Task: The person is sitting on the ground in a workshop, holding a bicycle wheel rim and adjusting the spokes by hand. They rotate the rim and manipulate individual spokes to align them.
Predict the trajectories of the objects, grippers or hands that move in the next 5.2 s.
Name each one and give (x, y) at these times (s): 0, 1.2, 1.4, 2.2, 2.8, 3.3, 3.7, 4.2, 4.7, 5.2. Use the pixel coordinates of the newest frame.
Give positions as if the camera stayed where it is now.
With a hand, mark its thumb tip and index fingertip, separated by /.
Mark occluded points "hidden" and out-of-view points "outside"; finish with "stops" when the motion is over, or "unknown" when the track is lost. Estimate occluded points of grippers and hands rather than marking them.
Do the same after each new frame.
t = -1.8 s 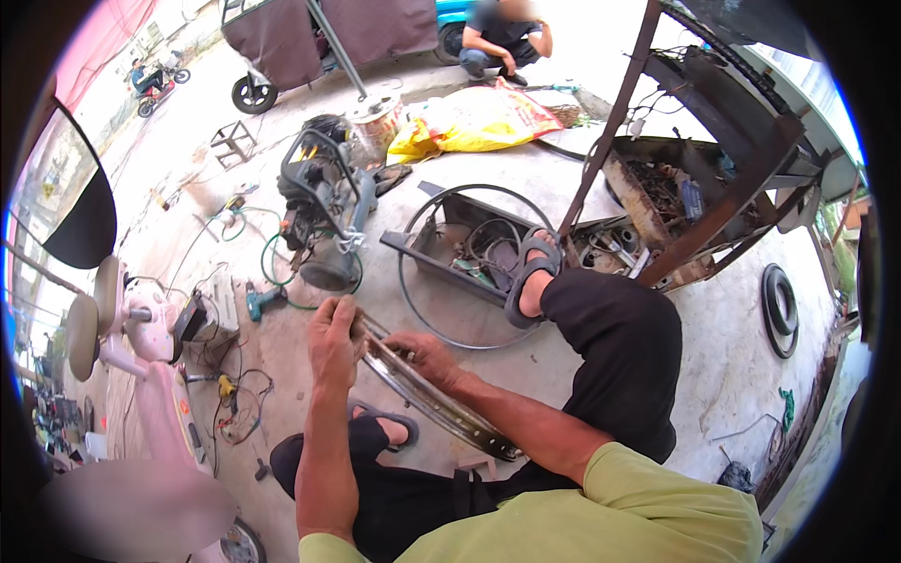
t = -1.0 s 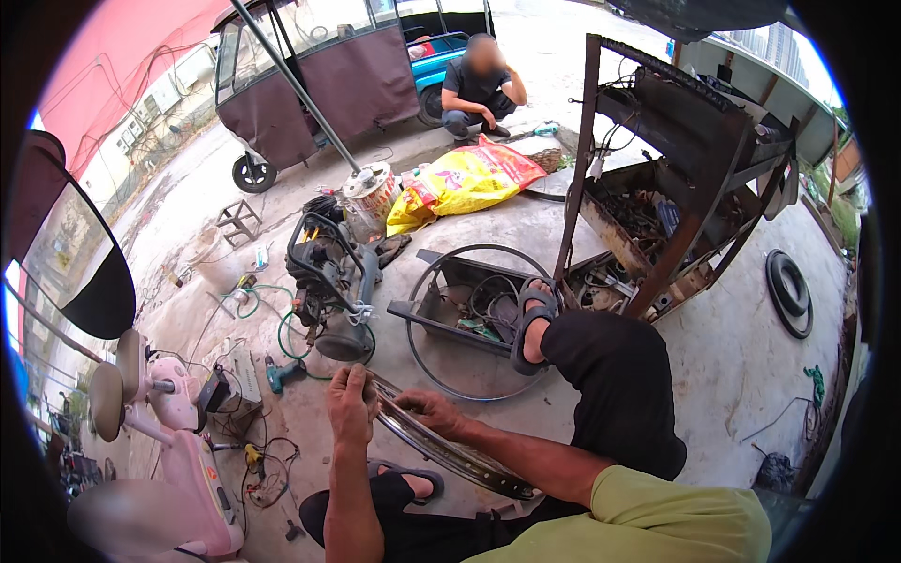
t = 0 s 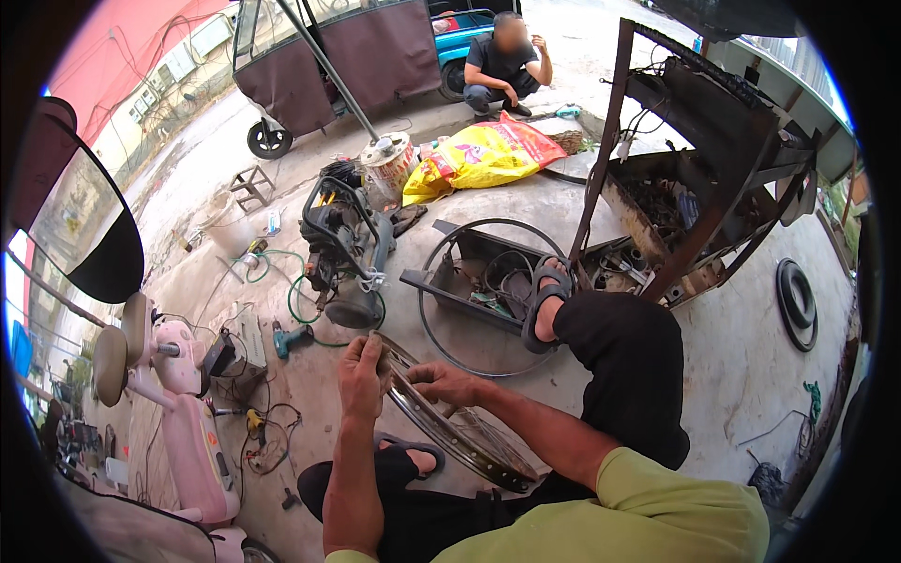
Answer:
rusty spoked bicycle wheel rim: (450, 418) (439, 429) (430, 424) (462, 413) (461, 381) (451, 386) (454, 395) (430, 400) (392, 412) (381, 416)
left hand: (372, 338)/(381, 351) (373, 331)/(383, 344) (365, 340)/(378, 348) (371, 360)/(371, 362) (337, 314)/(354, 327) (351, 297)/(363, 319) (371, 310)/(380, 332) (350, 334)/(365, 353) (330, 341)/(346, 358) (322, 344)/(340, 361)
right hand: (408, 389)/(404, 393) (417, 382)/(413, 391) (413, 386)/(407, 392) (411, 382)/(410, 384) (423, 390)/(425, 385) (422, 415)/(422, 401) (425, 381)/(421, 370) (396, 404)/(394, 395) (384, 405)/(378, 404) (381, 408)/(378, 408)

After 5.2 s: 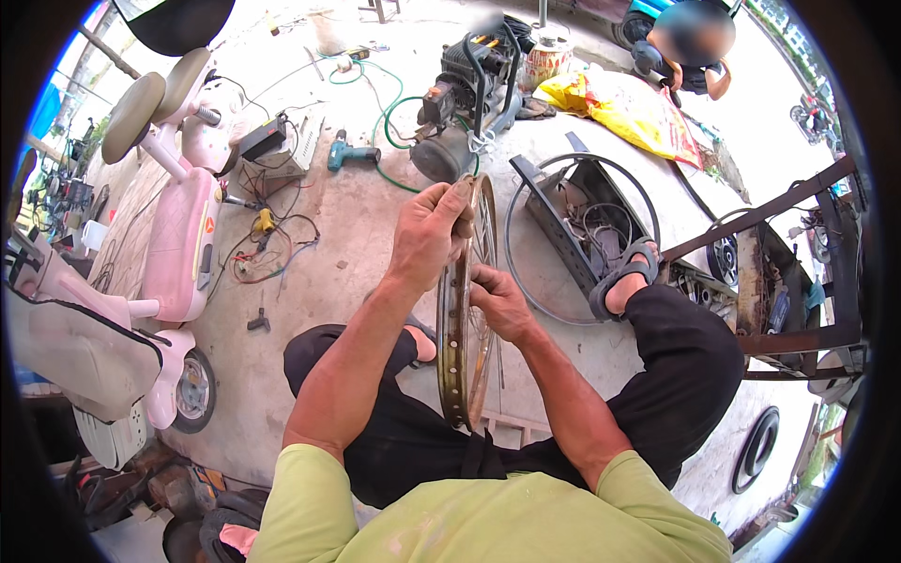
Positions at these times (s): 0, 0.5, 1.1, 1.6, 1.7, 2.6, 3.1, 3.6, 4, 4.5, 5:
rusty spoked bicycle wheel rim: (466, 303) (477, 305) (487, 306) (491, 309) (492, 308) (487, 310) (489, 308) (492, 309) (500, 309) (509, 307) (515, 307)
left hand: (459, 183)/(464, 215) (468, 186)/(474, 219) (480, 190)/(484, 219) (478, 190)/(484, 221) (477, 191)/(483, 221) (480, 192)/(484, 221) (481, 193)/(487, 222) (482, 195)/(487, 223) (478, 196)/(486, 222) (494, 280)/(493, 263) (493, 294)/(486, 275)
right hand: (459, 290)/(453, 287) (467, 293)/(457, 284) (473, 292)/(463, 288) (472, 294)/(463, 288) (473, 293)/(464, 288) (474, 297)/(465, 287) (477, 296)/(468, 289) (479, 298)/(471, 292) (480, 300)/(465, 292) (501, 285)/(486, 280) (494, 289)/(476, 276)

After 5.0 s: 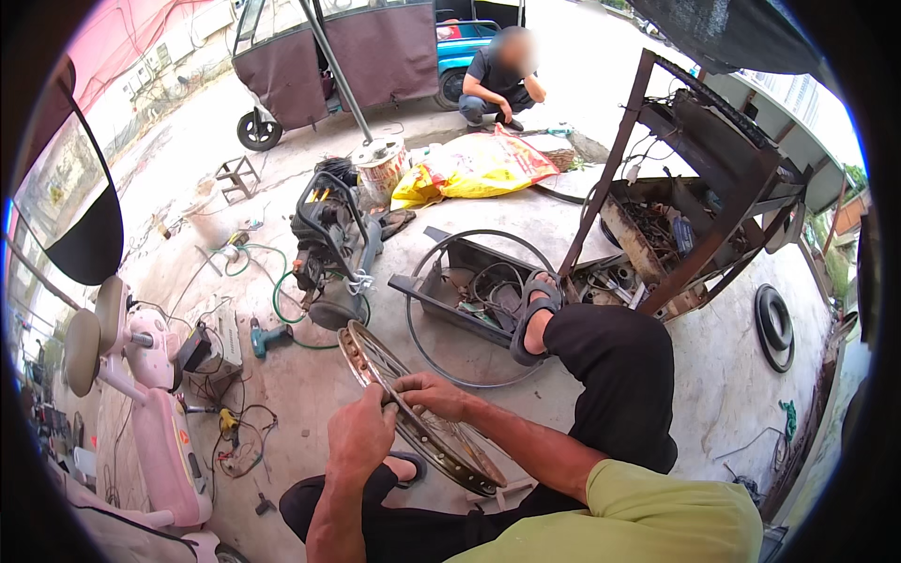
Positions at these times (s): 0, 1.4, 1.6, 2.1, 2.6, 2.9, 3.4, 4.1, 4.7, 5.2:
rusty spoked bicycle wheel rim: (421, 408) (408, 428) (405, 428) (395, 433) (394, 416) (405, 414) (422, 418) (411, 414) stops
left hand: (392, 409)/(382, 398) (333, 327)/(344, 333) (340, 325)/(350, 333) (335, 327)/(345, 336) (328, 330)/(335, 337) (333, 331)/(341, 340) (344, 333)/(350, 341) (319, 346)/(324, 355) stops
right hand: (400, 403)/(384, 400) (407, 401)/(391, 401) (405, 404)/(395, 405) (399, 432)/(390, 423) (386, 435)/(378, 425) (386, 437)/(375, 428) (373, 409)/(365, 405) (352, 413)/(347, 418) stops

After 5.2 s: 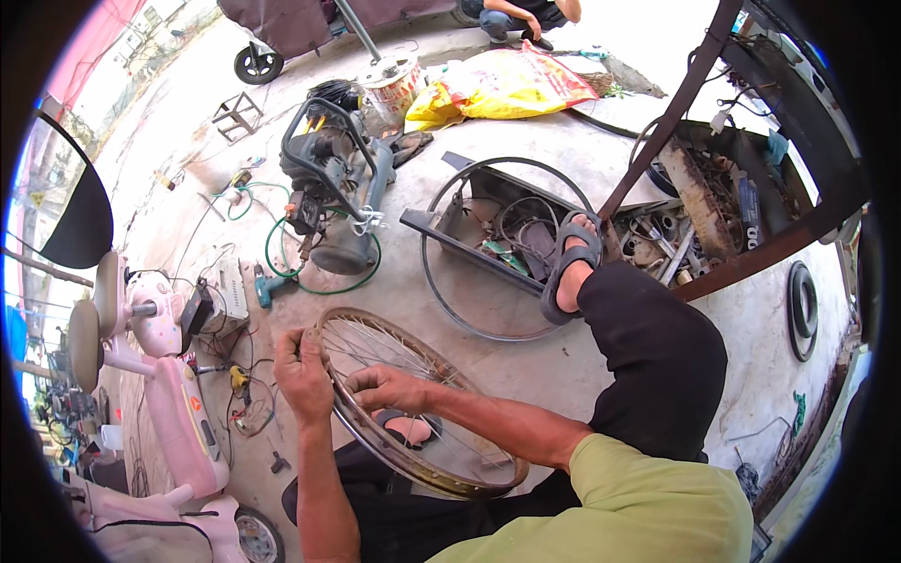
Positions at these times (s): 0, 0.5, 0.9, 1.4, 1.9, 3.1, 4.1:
rusty spoked bicycle wheel rim: (421, 403) (393, 410) (391, 406) (390, 424) (400, 420) (393, 420) (439, 408)
left hand: (309, 333)/(314, 339) (310, 328)/(317, 332) (306, 321)/(313, 329) (280, 329)/(292, 333) (281, 468)/(287, 471) (381, 501)/(383, 499) (412, 376)/(415, 358)
right hand: (351, 402)/(345, 406) (356, 403)/(352, 398) (353, 392)/(349, 392) (367, 390)/(364, 387) (399, 357)/(391, 374) (389, 370)/(390, 383) (443, 355)/(432, 346)

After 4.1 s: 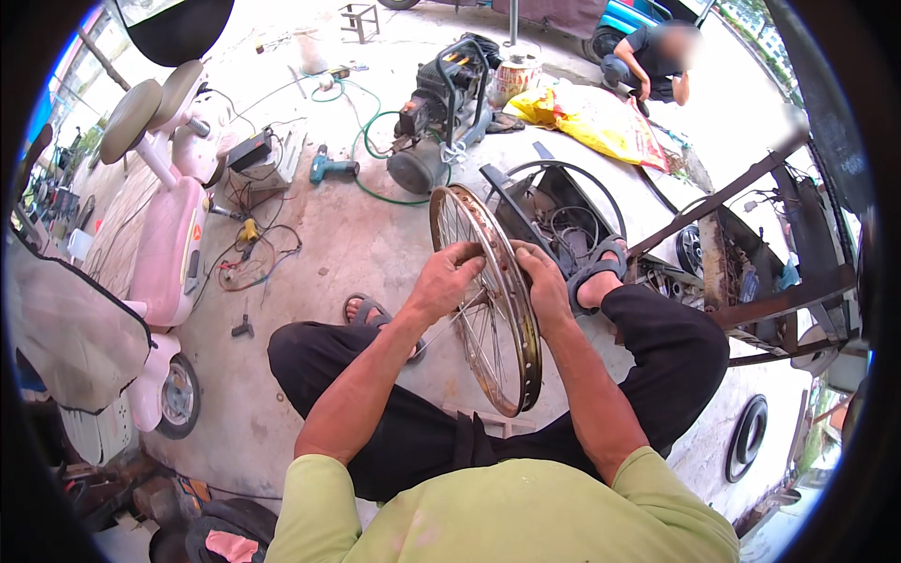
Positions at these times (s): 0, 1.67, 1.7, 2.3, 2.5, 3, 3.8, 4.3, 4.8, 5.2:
rusty spoked bicycle wheel rim: (484, 298) (503, 289) (504, 289) (502, 280) (504, 282) (519, 283) (520, 283) (521, 283) (514, 284) (508, 284)
left hand: (480, 260)/(484, 251) (520, 252)/(531, 242) (521, 251)/(532, 241) (515, 248)/(527, 249) (518, 250)/(527, 252) (515, 246)/(521, 236) (513, 247)/(517, 238) (515, 245)/(521, 241) (512, 248)/(516, 239) (492, 222)/(497, 216)
right hand: (516, 252)/(507, 245) (518, 253)/(541, 228) (519, 252)/(542, 229) (520, 251)/(535, 229) (526, 251)/(539, 227) (533, 247)/(542, 228) stops

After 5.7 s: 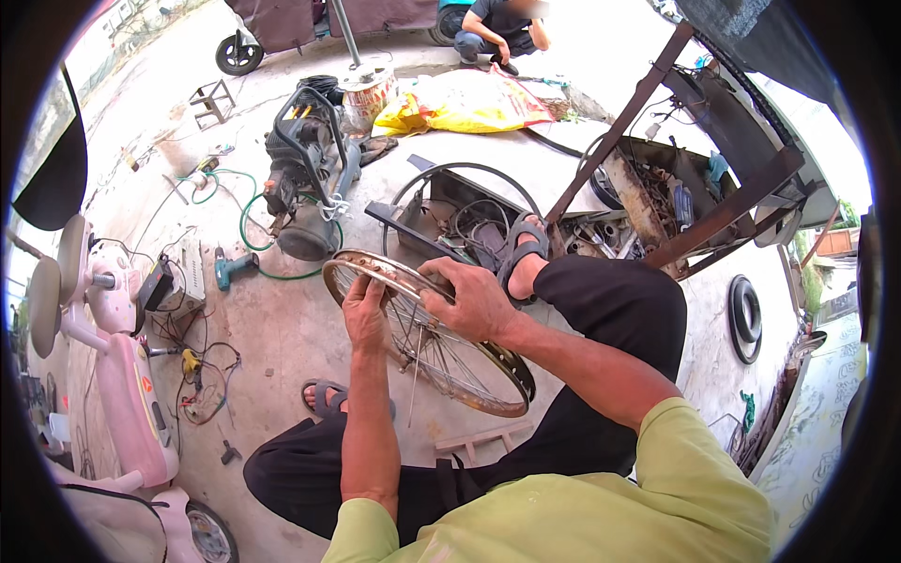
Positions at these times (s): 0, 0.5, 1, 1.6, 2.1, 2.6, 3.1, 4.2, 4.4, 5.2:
rusty spoked bicycle wheel rim: (429, 334) (428, 335) (430, 336) (417, 367) (393, 361) (365, 355) (368, 361) stops
left hand: (377, 277)/(379, 267) (373, 282)/(379, 274) (378, 281)/(381, 272) (375, 289)/(359, 273) (331, 298)/(317, 278) (294, 309)/(282, 302) (295, 312)/(288, 304) (285, 313)/(280, 307) stops
right hand: (429, 296)/(429, 276) (429, 302)/(428, 280) (432, 302)/(431, 281) (394, 323)/(394, 331) (345, 344)/(336, 328) (306, 364)/(302, 366) (306, 359)/(301, 362) (296, 357)/(294, 365) (298, 356)/(297, 365) (295, 354)/(292, 359)

